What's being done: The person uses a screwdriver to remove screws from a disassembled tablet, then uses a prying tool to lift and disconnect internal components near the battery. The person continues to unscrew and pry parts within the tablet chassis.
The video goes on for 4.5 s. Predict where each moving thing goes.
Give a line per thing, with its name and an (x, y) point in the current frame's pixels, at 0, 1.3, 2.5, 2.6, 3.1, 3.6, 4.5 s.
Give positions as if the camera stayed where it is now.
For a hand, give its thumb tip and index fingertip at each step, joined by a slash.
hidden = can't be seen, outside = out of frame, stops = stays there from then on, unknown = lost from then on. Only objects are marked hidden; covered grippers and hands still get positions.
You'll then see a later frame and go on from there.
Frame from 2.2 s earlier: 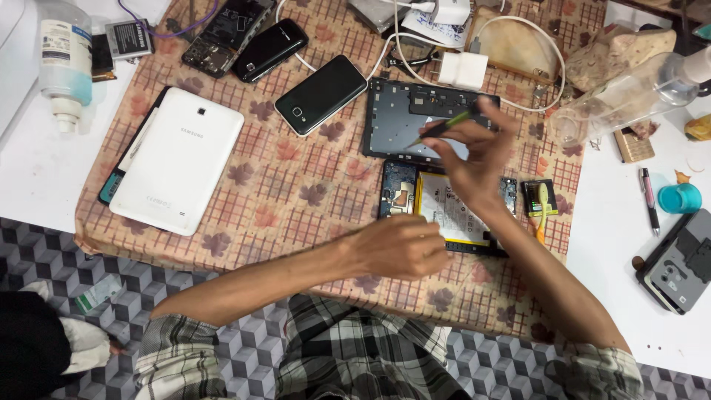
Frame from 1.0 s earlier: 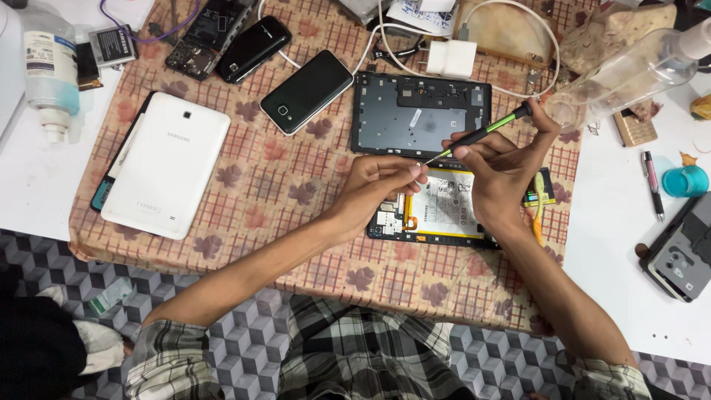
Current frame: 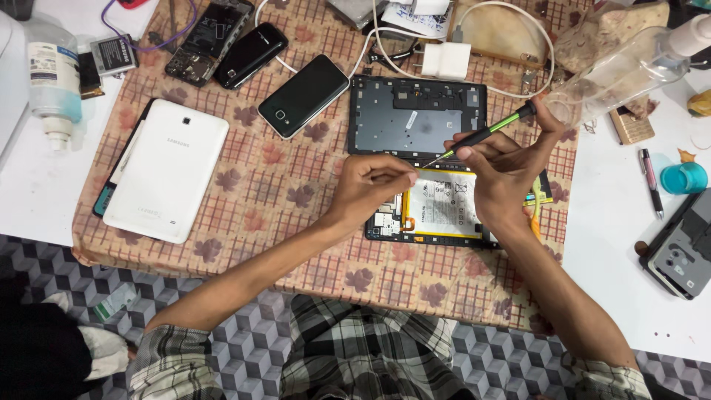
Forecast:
green and black precision screwdriver: (481, 136) (482, 149) (478, 149) (478, 149) (483, 145) (456, 151) (432, 161)
left hand: (413, 180)/(416, 175) (418, 189)/(418, 182) (418, 186)/(416, 183) (418, 187)/(415, 183) (416, 182)/(406, 185) (427, 246)/(424, 235) (424, 279)/(409, 225)
right hand: (460, 147)/(529, 108) (458, 159)/(530, 123) (454, 158)/(523, 124) (454, 158)/(523, 123) (461, 154)/(531, 120) (441, 163)/(495, 125) (423, 175)/(458, 145)

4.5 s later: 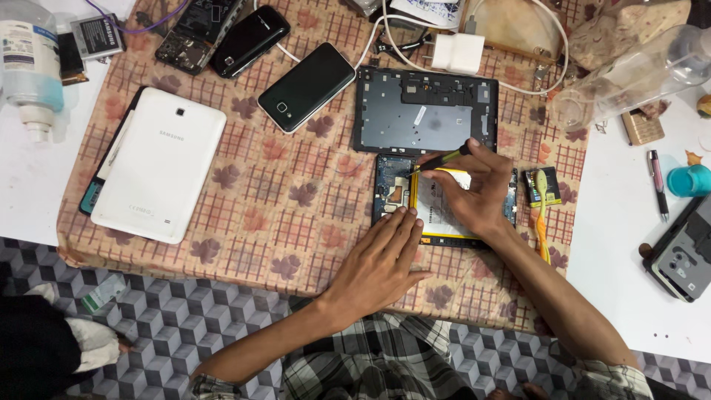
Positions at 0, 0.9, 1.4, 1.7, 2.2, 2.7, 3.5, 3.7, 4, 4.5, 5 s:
green and black precision screwdriver: (441, 160) (429, 170) (424, 172) (423, 172) (418, 171) (427, 168) (432, 167) (425, 169) stops
left hand: (428, 277)/(414, 223) (428, 277)/(414, 224) (427, 276)/(412, 224) (428, 275)/(412, 224) (428, 275)/(412, 223) (420, 267)/(414, 225) (410, 244)/(405, 244) (416, 251)/(419, 232) (415, 263)/(415, 238) stops
right hand: (430, 173)/(469, 145) (414, 180)/(446, 158) (406, 179)/(435, 155) (409, 179)/(432, 159) (404, 178)/(433, 159) (408, 177)/(441, 153) (414, 179)/(446, 151) (419, 183)/(438, 164) (406, 182)/(437, 162) (417, 188)/(436, 163) (414, 179)/(430, 163)

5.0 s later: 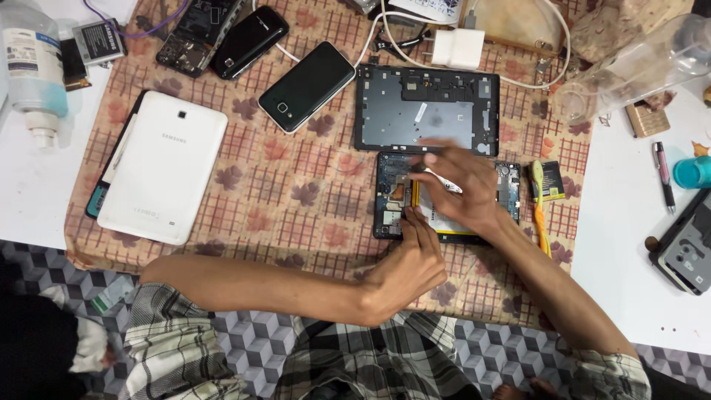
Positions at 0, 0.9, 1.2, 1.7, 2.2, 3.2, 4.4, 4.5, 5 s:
green and black precision screwdriver: (419, 168) (414, 172) (414, 167) (424, 160) (420, 163) (443, 154) (420, 167) (422, 164) (411, 172)
left hand: (413, 259)/(409, 235) (417, 258)/(411, 232) (406, 256)/(408, 236) (408, 254)/(411, 231) (408, 257)/(412, 232) (403, 247)/(413, 230) (406, 254)/(410, 232) stops
right hand: (411, 174)/(426, 157) (414, 173)/(424, 170) (410, 180)/(418, 151) (422, 176)/(435, 148) (416, 166)/(431, 152) (426, 168)/(463, 128) (410, 172)/(434, 153) (405, 176)/(432, 151) (410, 169)/(417, 166)

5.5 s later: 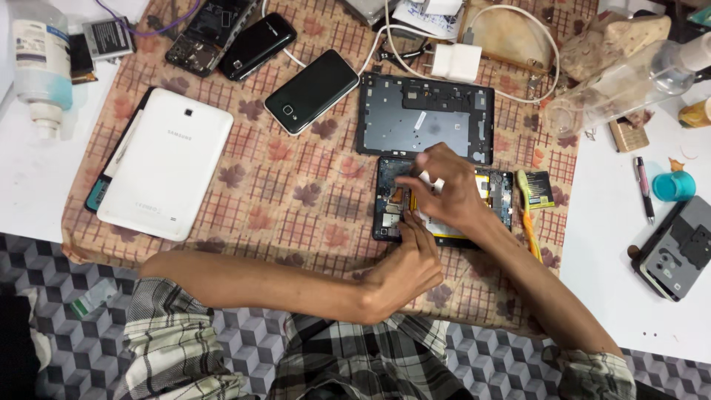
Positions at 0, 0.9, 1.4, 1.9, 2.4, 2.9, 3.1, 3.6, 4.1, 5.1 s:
green and black precision screwdriver: (414, 171) (447, 132) (454, 132) (486, 142) (481, 143) (482, 143) (483, 144) (483, 153) stops
left hand: (415, 259)/(411, 232) (408, 256)/(415, 231) (406, 248)/(416, 231) (419, 186)/(411, 185) (428, 180)/(438, 180) (427, 177)/(433, 179) (428, 178)/(432, 180) (429, 183)/(430, 186) stops
right hand: (402, 176)/(409, 153) (442, 136)/(480, 106) (450, 137)/(492, 111) (485, 143)/(529, 116) (478, 144)/(520, 119) (478, 145)/(524, 121) (480, 146)/(527, 123) (479, 156)/(536, 132) (476, 157)/(533, 134) (473, 157)/(529, 133)

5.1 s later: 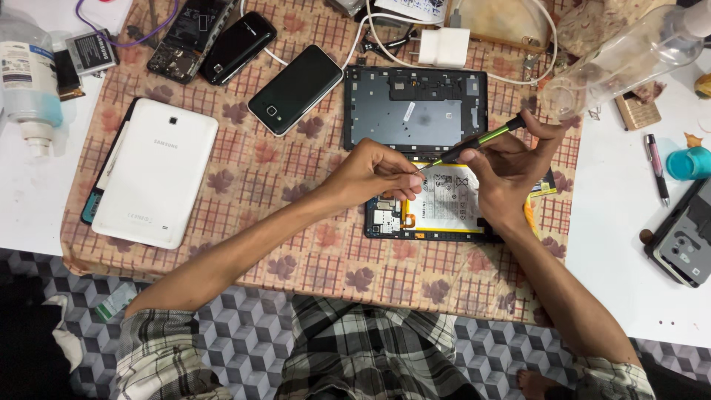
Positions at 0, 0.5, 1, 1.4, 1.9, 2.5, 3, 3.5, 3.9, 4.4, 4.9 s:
green and black precision screwdriver: (473, 143) (473, 143) (480, 142) (479, 144) (477, 146) (479, 146) (468, 149) (449, 163) (449, 160) (452, 160) (467, 146)
left hand: (416, 180)/(421, 180) (419, 186)/(423, 181) (405, 177)/(420, 158) (408, 182)/(419, 163) (408, 187)/(420, 155) (409, 195)/(430, 156) (406, 197)/(430, 165) (399, 185)/(418, 157) (399, 185)/(418, 158) (401, 184)/(416, 167) (411, 188)/(412, 177)
right hand: (465, 148)/(524, 118) (467, 149)/(524, 122) (475, 144)/(536, 119) (475, 145)/(536, 118) (474, 148)/(533, 121) (476, 149)/(534, 122) (465, 154)/(511, 126) (446, 167)/(482, 131) (446, 166)/(481, 130) (451, 164)/(490, 130) (463, 151)/(514, 125)

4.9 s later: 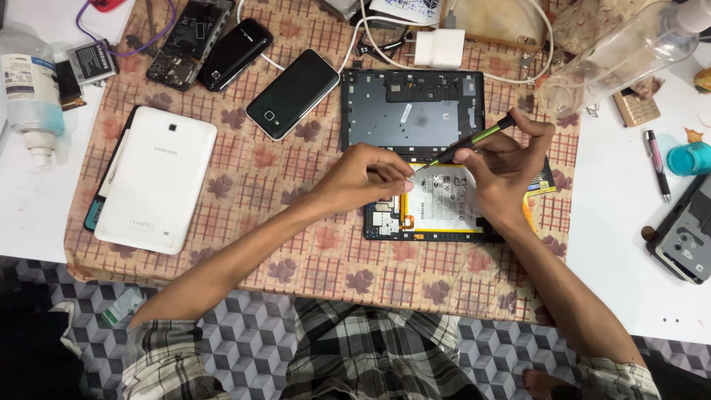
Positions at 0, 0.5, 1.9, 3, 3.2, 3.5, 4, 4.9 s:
green and black precision screwdriver: (464, 144) (474, 141) (474, 146) (473, 159) stops
left hand: (409, 189)/(409, 177) (404, 187)/(404, 184) (409, 179)/(410, 180) (409, 178)/(413, 180) (411, 178)/(412, 180) (411, 178)/(412, 180) (409, 174)/(410, 178) (406, 174)/(411, 168)
right hand: (461, 150)/(510, 123) (472, 143)/(525, 116) (471, 150)/(525, 125) (465, 165)/(525, 150) (465, 165)/(530, 144) (464, 164)/(529, 144) (465, 165)/(527, 154) (469, 163)/(533, 148)

